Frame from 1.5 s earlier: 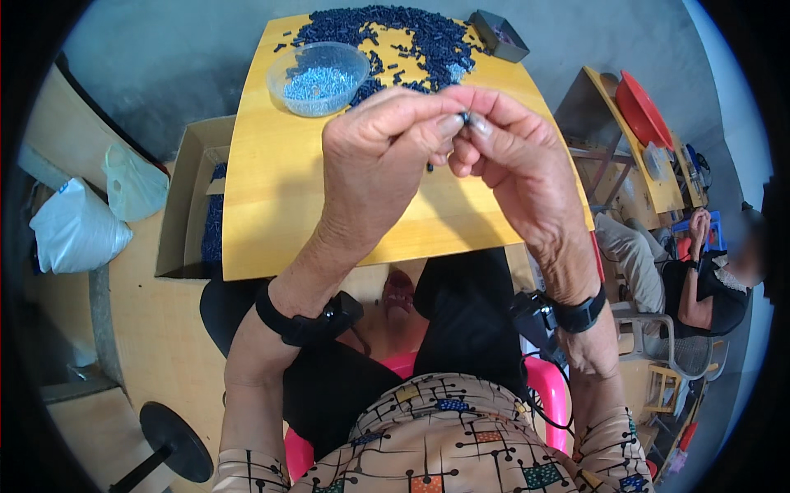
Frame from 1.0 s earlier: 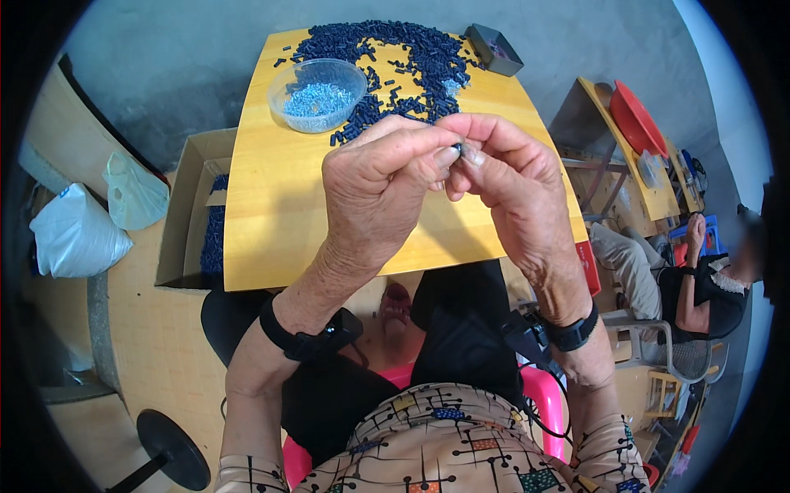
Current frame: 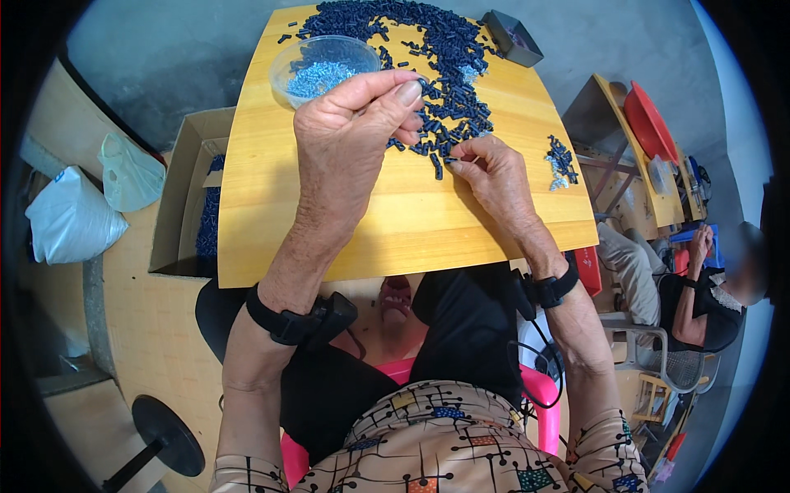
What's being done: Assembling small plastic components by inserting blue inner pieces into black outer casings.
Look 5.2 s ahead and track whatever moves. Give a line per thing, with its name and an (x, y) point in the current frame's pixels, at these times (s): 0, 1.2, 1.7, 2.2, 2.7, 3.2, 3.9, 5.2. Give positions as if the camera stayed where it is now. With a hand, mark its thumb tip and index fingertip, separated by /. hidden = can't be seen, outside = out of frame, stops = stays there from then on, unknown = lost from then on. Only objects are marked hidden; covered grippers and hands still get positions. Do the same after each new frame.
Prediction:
dark plastic casing: (420, 84) (423, 95) (424, 96) (456, 137) (501, 185) (509, 194) (512, 214) (520, 208)
dark plastic piece with blue tip: (449, 160) (431, 143) (428, 149) (489, 146) (524, 186) (521, 198) (519, 215) (524, 217)
left hand: (415, 89)/(415, 78) (413, 104)/(418, 92) (414, 106)/(418, 92) (444, 137)/(450, 132) (487, 190)/(496, 179) (495, 200)/(503, 187) (496, 213)/(506, 211) (514, 188)/(511, 157)
right hand: (458, 164)/(460, 156) (444, 147)/(442, 140) (440, 148)/(438, 144) (502, 144)/(493, 136) (540, 186)/(531, 173) (530, 198)/(525, 187) (525, 212)/(520, 196) (521, 229)/(509, 185)

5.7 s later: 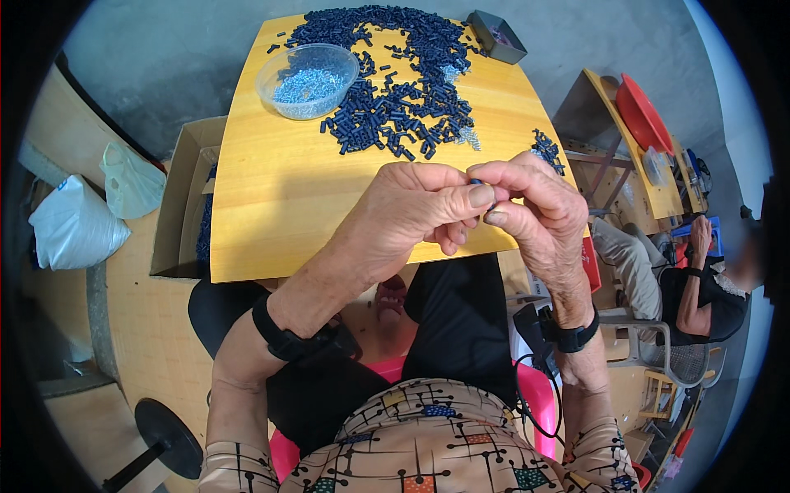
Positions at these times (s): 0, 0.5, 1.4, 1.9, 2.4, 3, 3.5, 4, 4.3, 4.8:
left hand: (486, 185)/(484, 214) (500, 226)/(509, 227) (529, 322)/(527, 308) (483, 231)/(491, 256) (478, 225)/(496, 239) (149, 93)/(148, 104) (139, 210)/(135, 204) (284, 115)/(311, 101) (379, 131)/(392, 132) (407, 163)/(413, 148)
right hand: (480, 214)/(479, 171) (478, 272)/(454, 208) (543, 388)/(489, 311) (515, 242)/(461, 234) (497, 248)/(454, 235) (530, 195)/(515, 155) (506, 176)/(502, 156) (468, 150)/(466, 139) (459, 151)/(459, 142) (460, 148)/(460, 144)

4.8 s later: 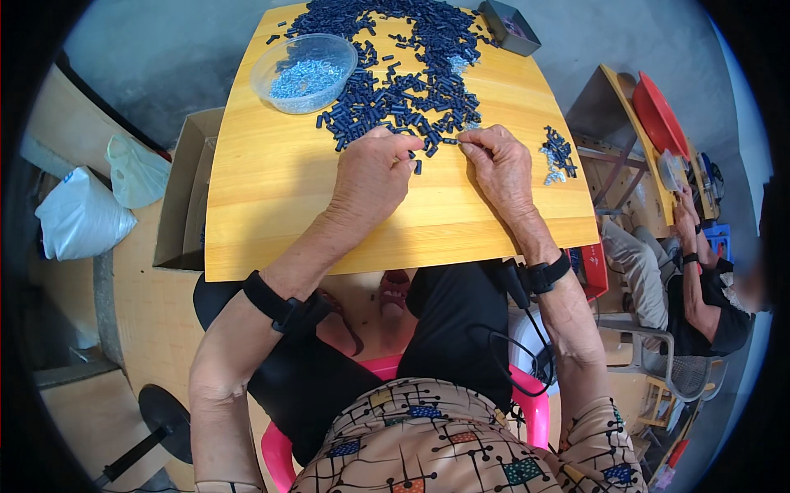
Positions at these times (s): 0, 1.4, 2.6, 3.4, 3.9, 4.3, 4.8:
dark plastic casing: (412, 154) hidden (404, 129) (410, 152) (388, 138) (397, 144) (392, 136)
left hand: (409, 160)/(415, 144) (431, 159)/(436, 157) (401, 133)/(406, 125) (402, 160)/(410, 150) (377, 142)/(383, 129) (389, 148)/(394, 137) (388, 142)/(391, 132)
right hand: (467, 145)/(467, 140) (473, 136)/(473, 138) (476, 143)/(478, 134) (477, 142)/(478, 133) (501, 136)/(503, 130) (471, 149)/(476, 144) (473, 146)/(479, 145)

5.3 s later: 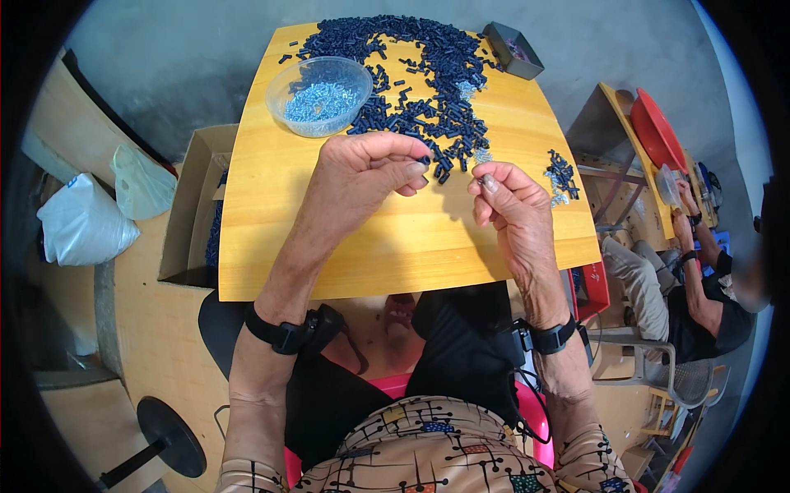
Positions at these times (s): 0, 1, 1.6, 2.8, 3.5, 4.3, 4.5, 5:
dark plastic casing: (425, 160) (480, 205) (487, 209) (490, 217) (487, 206) (401, 127) (410, 132) (400, 126)
tiny metal spring: (479, 181) (490, 205) (491, 209) hidden hidden hidden hidden hidden
left hand: (418, 164)/(425, 152) (464, 205)/(474, 196) (477, 212)/(482, 204) (483, 221)/(489, 214) (475, 206)/(483, 198) (387, 127)/(399, 118) (400, 134)/(407, 127) (389, 127)/(397, 122)
right hand: (485, 179)/(476, 170) (492, 207)/(491, 190) (491, 213)/(495, 197) (495, 214)/(487, 191) (501, 204)/(485, 177) (503, 179)/(499, 175) (498, 175)/(498, 169) (464, 170)/(468, 160)

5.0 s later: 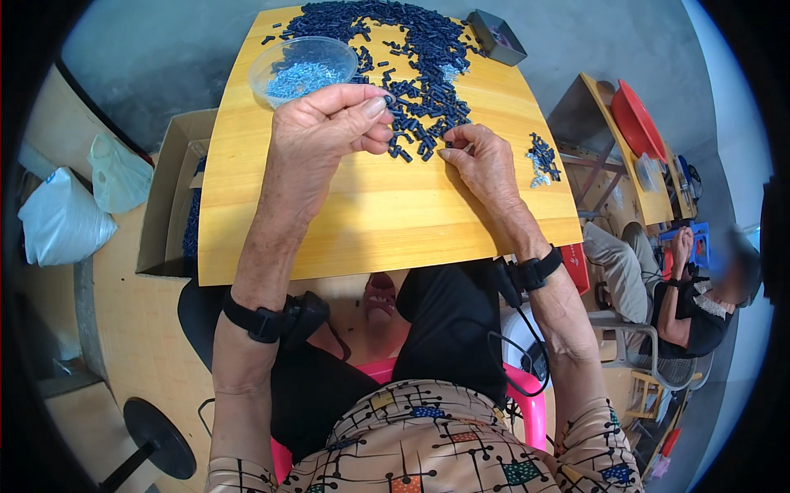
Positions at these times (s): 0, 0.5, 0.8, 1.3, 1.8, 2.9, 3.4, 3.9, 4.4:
dark plastic casing: (389, 100) (357, 82) (365, 86) (380, 94) (447, 144) (480, 193) (482, 196) (479, 203) (487, 216)
dark plastic piece with blue tip: hidden hidden (414, 135) (413, 138) (475, 151) (490, 194) (492, 198) (486, 207) (494, 217)
left hand: (379, 99)/(385, 96) (345, 83)/(355, 79) (354, 88)/(363, 82) (371, 94)/(378, 88) (437, 146)/(443, 140) (467, 192)/(475, 184) (470, 194)/(476, 190) (464, 200)/(476, 195) (472, 215)/(479, 212)
right hand: (448, 151)/(452, 140) (436, 146)/(435, 137) (425, 133)/(422, 127) (421, 136)/(426, 133) (489, 146)/(482, 135) (495, 198)/(495, 182) (497, 203)/(497, 187) (491, 209)/(489, 198) (493, 221)/(491, 200)

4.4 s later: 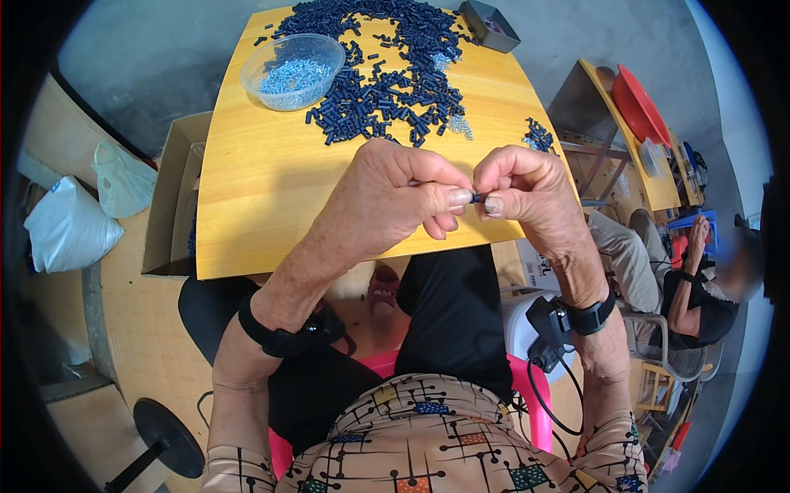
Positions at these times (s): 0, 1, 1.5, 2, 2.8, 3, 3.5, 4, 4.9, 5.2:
dark plastic casing: (475, 197) (485, 189) (480, 181) (475, 187) (476, 192) (473, 183) (472, 186) (469, 180) (471, 184) (474, 189)
left hand: (459, 196)/(467, 193) (479, 183)/(482, 165) (468, 166)/(458, 120) (471, 167)/(458, 120) (467, 176)/(470, 153) (461, 169)/(463, 155) (462, 172)/(460, 167) (458, 162)/(462, 163) (456, 164)/(460, 157) (464, 174)/(455, 134)
right hand: (482, 201)/(479, 181) (498, 189)/(465, 139) (488, 192)/(466, 141) (477, 206)/(464, 161) (477, 203)/(472, 159) (485, 196)/(482, 181) (484, 191)/(484, 189) (486, 187)/(487, 183) (488, 195)/(482, 155) (476, 204)/(468, 166)

